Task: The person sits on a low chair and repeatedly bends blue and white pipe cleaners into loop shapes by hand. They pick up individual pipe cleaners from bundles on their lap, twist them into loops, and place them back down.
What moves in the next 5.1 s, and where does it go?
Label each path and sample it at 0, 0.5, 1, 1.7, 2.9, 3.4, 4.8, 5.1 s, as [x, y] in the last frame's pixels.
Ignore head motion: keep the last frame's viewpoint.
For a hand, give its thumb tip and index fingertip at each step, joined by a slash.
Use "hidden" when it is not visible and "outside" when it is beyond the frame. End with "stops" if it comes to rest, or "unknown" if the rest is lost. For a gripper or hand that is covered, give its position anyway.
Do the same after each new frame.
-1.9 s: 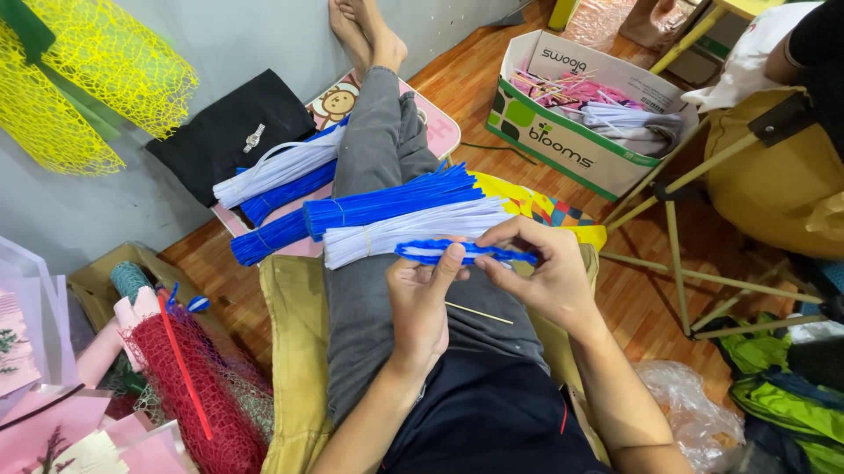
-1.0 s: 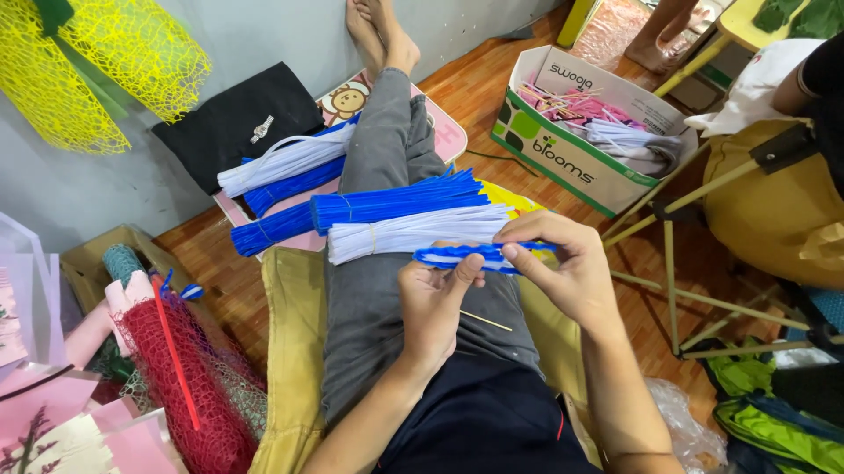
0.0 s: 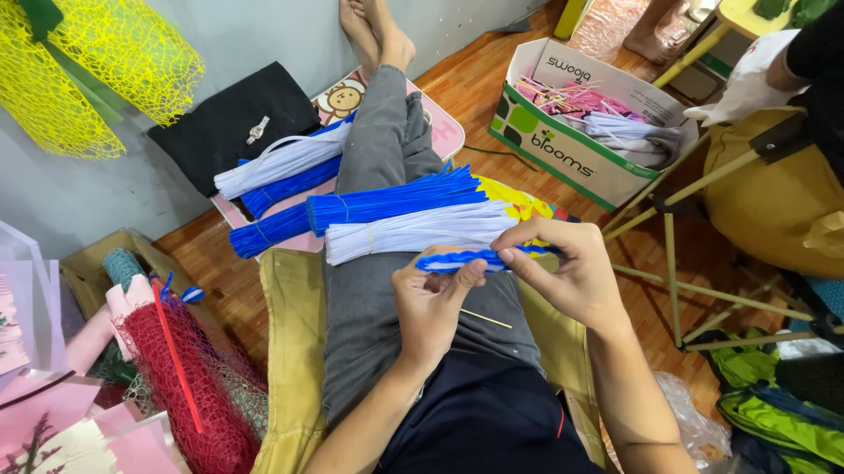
blue and white pipe cleaner loop: [480, 258] [478, 263] [456, 245] [480, 254] [456, 253] [447, 247] [516, 249] [507, 266]
left hand: [483, 256]/[480, 256] [492, 259]/[482, 246] [451, 238]/[448, 236] [483, 252]/[474, 249] [454, 243]/[447, 243] [445, 230]/[439, 234] [512, 269]/[514, 279] [498, 258]/[509, 255]
right hand: [500, 251]/[493, 251] [492, 261]/[488, 257] [492, 262]/[517, 238] [479, 225]/[488, 220] [464, 251]/[464, 248] [456, 262]/[467, 231] [506, 253]/[511, 251] [503, 261]/[499, 254]

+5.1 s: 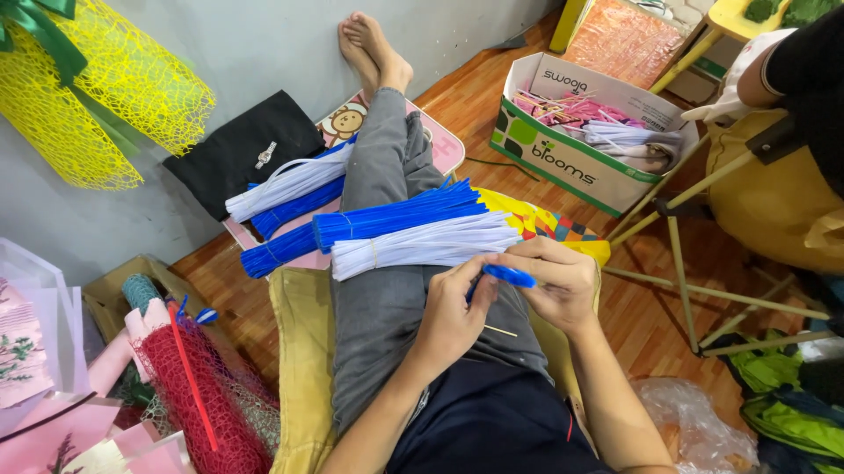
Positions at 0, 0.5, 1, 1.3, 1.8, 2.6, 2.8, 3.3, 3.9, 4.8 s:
blue and white pipe cleaner loop: [501, 275] [488, 280] [475, 249] [455, 260] [491, 274] [509, 238] [583, 199] hidden hidden hidden
left hand: [492, 268]/[503, 264] [486, 270]/[499, 284] [475, 251]/[480, 268] [465, 255]/[466, 268] [490, 277]/[494, 295] [472, 254]/[474, 253] [464, 246]/[466, 243] [427, 249]/[406, 208] [421, 245]/[388, 212] [420, 243]/[388, 213]
right hand: [497, 271]/[493, 264] [489, 274]/[474, 268] [479, 234]/[467, 228] [470, 254]/[460, 242] [508, 273]/[484, 261] [521, 233]/[515, 223] [604, 204]/[602, 198] [495, 195]/[488, 186] [444, 219]/[438, 213] [420, 206]/[419, 199]

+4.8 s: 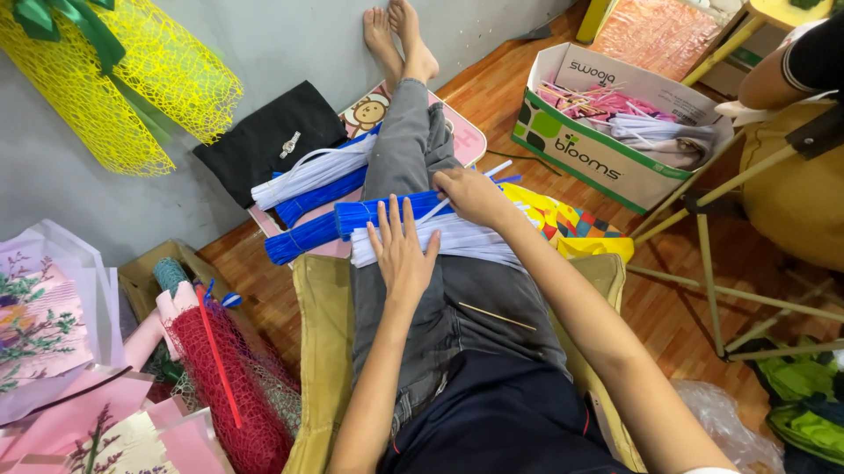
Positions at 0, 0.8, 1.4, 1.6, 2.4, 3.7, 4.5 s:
blue and white pipe cleaner pair: [455, 199] [549, 197] [463, 291] [459, 290] [423, 269] [487, 261] [488, 287]
left hand: [439, 232]/[408, 202] [450, 225]/[421, 186] [425, 217]/[451, 211] [418, 216]/[449, 213] [372, 207]/[391, 212] [480, 204]/[505, 218] [462, 228]/[492, 239]
right hand: [440, 196]/[439, 189] [559, 218]/[556, 232] [476, 311]/[472, 316] [474, 312]/[472, 322] [491, 302]/[486, 285] [479, 217]/[489, 186] [466, 243]/[465, 220]

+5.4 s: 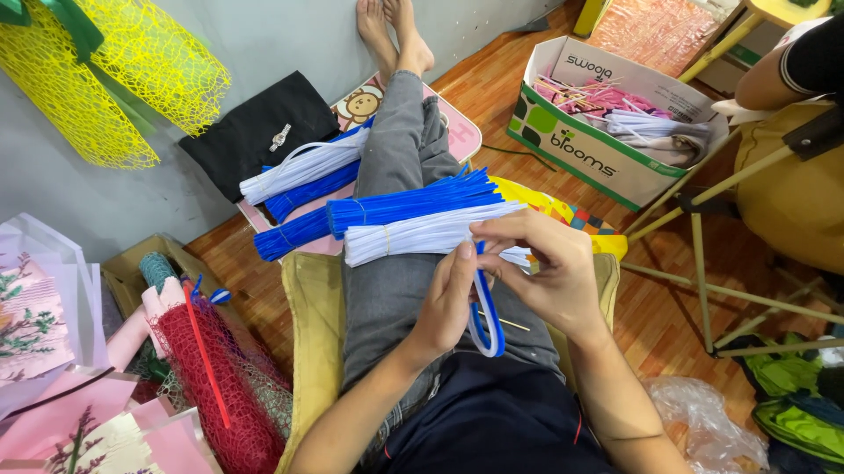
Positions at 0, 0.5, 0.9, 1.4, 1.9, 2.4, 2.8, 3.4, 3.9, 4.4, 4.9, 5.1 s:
blue and white pipe cleaner pair: [484, 305] [476, 309] [475, 307] [470, 318] [477, 259] [481, 247] [482, 251] [479, 247] [479, 251] [460, 313] [471, 291] [479, 271]
left hand: [464, 243]/[505, 271] [491, 271]/[515, 260] [496, 269]/[519, 261] [494, 280]/[523, 279] [486, 264]/[486, 255] [482, 260]/[480, 250] [486, 259]/[484, 245] [475, 253]/[501, 251] [476, 254]/[504, 252] [475, 260]/[503, 256] [482, 266]/[507, 255] [479, 268]/[500, 259]
right hand: [470, 258]/[471, 227] [494, 259]/[501, 245] [498, 254]/[504, 245] [493, 256]/[498, 259] [482, 250]/[481, 250] [485, 248]/[481, 249] [491, 244]/[487, 243] [487, 244]/[492, 236] [483, 241]/[487, 238] [485, 250]/[480, 255] stops

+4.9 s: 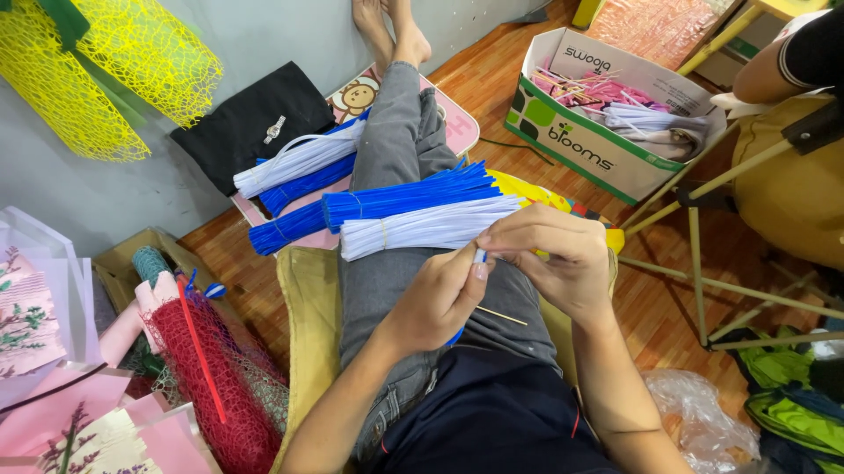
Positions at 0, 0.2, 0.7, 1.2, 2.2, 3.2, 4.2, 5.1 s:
blue and white pipe cleaner pair: [468, 287] [476, 266] [474, 248] [461, 247] [377, 237] [369, 238] [379, 237] [392, 224]
left hand: [479, 261]/[504, 250] [477, 264]/[498, 254] [472, 252]/[471, 252] [470, 241]/[475, 238] [324, 204]/[355, 210] [304, 212]/[329, 221] [311, 210]/[331, 221] [329, 201]/[348, 212]
right hand: [480, 245]/[480, 251] [481, 252]/[480, 256] [478, 249]/[480, 247] [478, 242]/[486, 227] [415, 279]/[414, 273] [421, 267]/[417, 260] [424, 260]/[428, 254] [441, 241]/[468, 246]

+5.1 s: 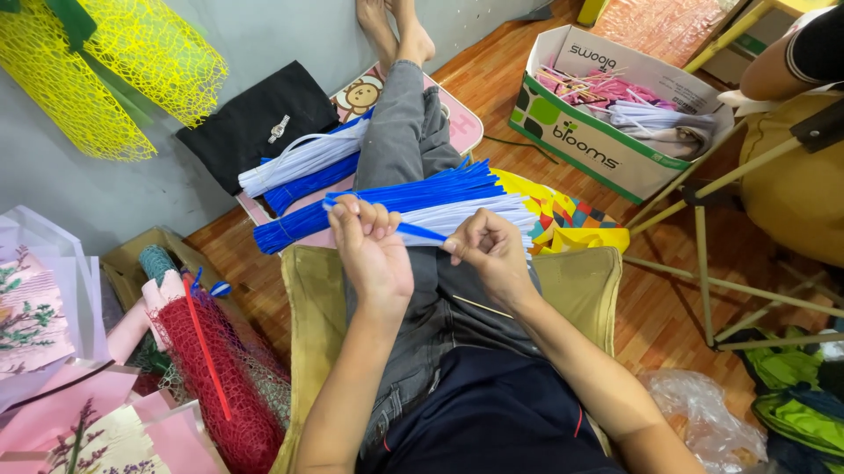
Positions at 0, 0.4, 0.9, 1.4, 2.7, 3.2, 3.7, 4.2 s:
blue and white pipe cleaner pair: [396, 225] [442, 179] [456, 195] [463, 186] [463, 179] [460, 188] [462, 196] [465, 206]
left hand: [333, 202]/[352, 213] [435, 118]/[454, 115] [456, 139]/[467, 144] [464, 168]/[470, 161] [448, 164]/[464, 172] [444, 172]/[460, 183] [448, 177]/[464, 189] [445, 183]/[463, 199]
right hand: [444, 242]/[471, 246] [465, 199]/[464, 177] [465, 216]/[455, 217] [461, 209]/[467, 209] [471, 191]/[484, 181] [469, 203]/[482, 181] [475, 207]/[477, 214] [480, 217]/[480, 241]

